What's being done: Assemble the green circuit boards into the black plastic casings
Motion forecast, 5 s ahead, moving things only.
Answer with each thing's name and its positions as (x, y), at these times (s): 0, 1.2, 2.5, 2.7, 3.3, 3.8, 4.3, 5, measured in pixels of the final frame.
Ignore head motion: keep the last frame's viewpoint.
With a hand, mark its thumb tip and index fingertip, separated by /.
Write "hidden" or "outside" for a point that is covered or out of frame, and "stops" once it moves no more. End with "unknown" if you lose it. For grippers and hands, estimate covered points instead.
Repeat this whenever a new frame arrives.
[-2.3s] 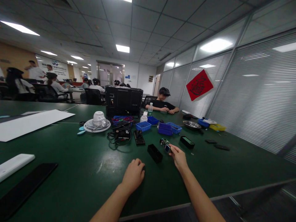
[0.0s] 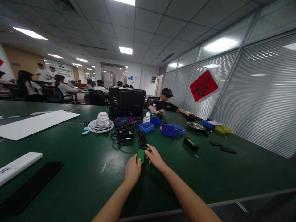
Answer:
green circuit board: (141, 156) (117, 155) (94, 151) (104, 154) (140, 156) (144, 155) (144, 151) (149, 149)
black plastic casing: (140, 158) (118, 156) (94, 152) (104, 155) (139, 158) (142, 158) (141, 153) (145, 150)
left hand: (138, 159)/(137, 154) (117, 163)/(112, 156) (96, 155)/(86, 146) (106, 158)/(97, 147) (142, 168)/(136, 159) (142, 166)/(139, 160) (139, 163)/(138, 164) (136, 163)/(137, 164)
right hand: (145, 152)/(145, 145) (141, 153)/(140, 152) (145, 151)/(143, 151) (146, 151)/(144, 150) (145, 152)/(144, 152) (146, 149)/(145, 153) (139, 157)/(145, 150) (147, 152)/(150, 150)

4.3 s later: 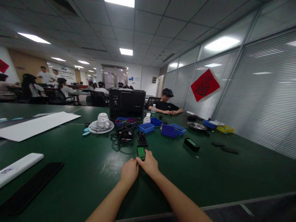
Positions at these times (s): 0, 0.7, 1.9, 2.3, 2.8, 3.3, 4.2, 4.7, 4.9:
green circuit board: (141, 152) (146, 150) hidden (164, 149) (164, 149) (162, 149) (157, 143) (146, 142) (145, 143)
black plastic casing: (141, 154) (144, 151) (162, 148) (165, 141) (154, 147) (149, 151) stops
right hand: (138, 158)/(145, 150) (146, 153)/(149, 151) (163, 146)/(167, 150) (164, 144)/(169, 142) (155, 152)/(152, 147) (167, 144)/(168, 147) (159, 146)/(162, 140) (153, 145)/(152, 140) (150, 148)/(151, 142)

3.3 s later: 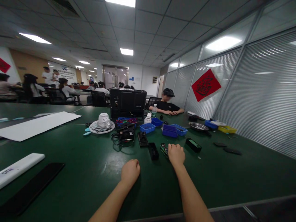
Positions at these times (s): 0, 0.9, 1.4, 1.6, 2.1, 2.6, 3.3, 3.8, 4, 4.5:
green circuit board: (165, 150) (159, 144) (148, 143) (147, 143) (149, 145) (151, 143) (150, 147) (136, 154) (132, 154) (120, 158)
black plastic casing: (153, 151) (153, 151) (153, 151) (153, 151) (153, 151) (153, 151) (150, 149) (137, 155) (134, 155) (122, 158)
left hand: (137, 164)/(138, 166) (137, 164)/(138, 166) (137, 164)/(138, 167) (137, 164)/(138, 167) (137, 164)/(138, 166) (137, 164)/(138, 166) (137, 163)/(138, 166) (138, 162)/(136, 152) (137, 162)/(133, 152) (122, 165)/(120, 153)
right hand: (168, 144)/(170, 147) (160, 146)/(164, 141) (155, 146)/(153, 141) (151, 148)/(152, 142) (152, 146)/(155, 145) (153, 145)/(155, 142) (150, 151)/(154, 146) (139, 154)/(140, 154) (136, 157)/(134, 153) (140, 155)/(138, 156)

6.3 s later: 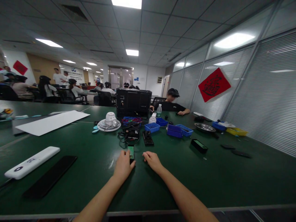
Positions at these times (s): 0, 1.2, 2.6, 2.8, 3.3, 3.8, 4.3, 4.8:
green circuit board: (131, 152) (148, 149) hidden hidden (169, 149) (169, 149) (169, 149) (166, 148)
black plastic casing: (131, 155) (146, 151) (168, 148) (169, 147) (166, 140) (159, 146) (158, 148) (158, 148)
left hand: (133, 161)/(130, 151) (140, 163)/(140, 149) (141, 161)/(143, 153) (141, 162)/(143, 153) (142, 161)/(143, 153) (142, 162)/(143, 153) (142, 162)/(144, 155) (142, 162)/(144, 155)
right hand: (144, 153)/(143, 158) (149, 156)/(151, 146) (171, 145)/(172, 151) (167, 147)/(174, 151) (167, 144)/(170, 138) (156, 156)/(154, 157) (173, 144)/(175, 149) (166, 151)/(169, 148)

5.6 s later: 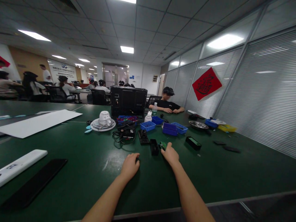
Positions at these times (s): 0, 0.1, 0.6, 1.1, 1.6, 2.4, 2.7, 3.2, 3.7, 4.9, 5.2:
green circuit board: (163, 146) (165, 144) (154, 139) (154, 141) (153, 144) (137, 151) (134, 152) (103, 155) (88, 154) (147, 151) hidden
black plastic casing: (154, 147) (154, 147) (154, 147) (154, 147) (153, 146) (137, 152) (135, 153) (104, 157) (89, 156) (145, 152) (153, 149)
left hand: (138, 161)/(140, 155) (138, 162)/(140, 156) (138, 161)/(140, 156) (138, 161)/(141, 156) (138, 161)/(141, 156) (137, 158)/(135, 149) (132, 160)/(131, 151) (103, 162)/(99, 154) (93, 159)/(83, 158) (142, 164)/(144, 152) (142, 162)/(143, 152)
right hand: (163, 148)/(169, 145) (165, 145)/(170, 143) (153, 142)/(157, 138) (152, 143)/(156, 141) (152, 148)/(155, 142) (139, 156)/(135, 150) (142, 152)/(140, 150) (143, 151)/(143, 156) (143, 152)/(143, 157) (144, 154)/(148, 144) (156, 148)/(156, 145)

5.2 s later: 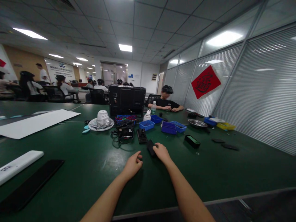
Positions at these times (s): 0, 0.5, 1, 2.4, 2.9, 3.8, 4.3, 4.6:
green circuit board: hidden hidden hidden (161, 147) (159, 145) (153, 147) (155, 147) (153, 142)
black plastic casing: (151, 148) (153, 147) (160, 147) (145, 149) (146, 151) (146, 151) (146, 152) (149, 152)
left hand: (140, 162)/(141, 152) (141, 161)/(142, 153) (141, 162)/(143, 154) (135, 156)/(137, 152) (139, 159)/(140, 149) (142, 164)/(146, 153) (143, 165)/(147, 153) (147, 169)/(149, 155)
right hand: (154, 147)/(154, 144) (153, 148)/(155, 142) (160, 143)/(164, 149) (144, 158)/(141, 150) (160, 141)/(163, 141) (154, 148)/(158, 149) (156, 145)/(159, 143) (154, 142)/(155, 139)

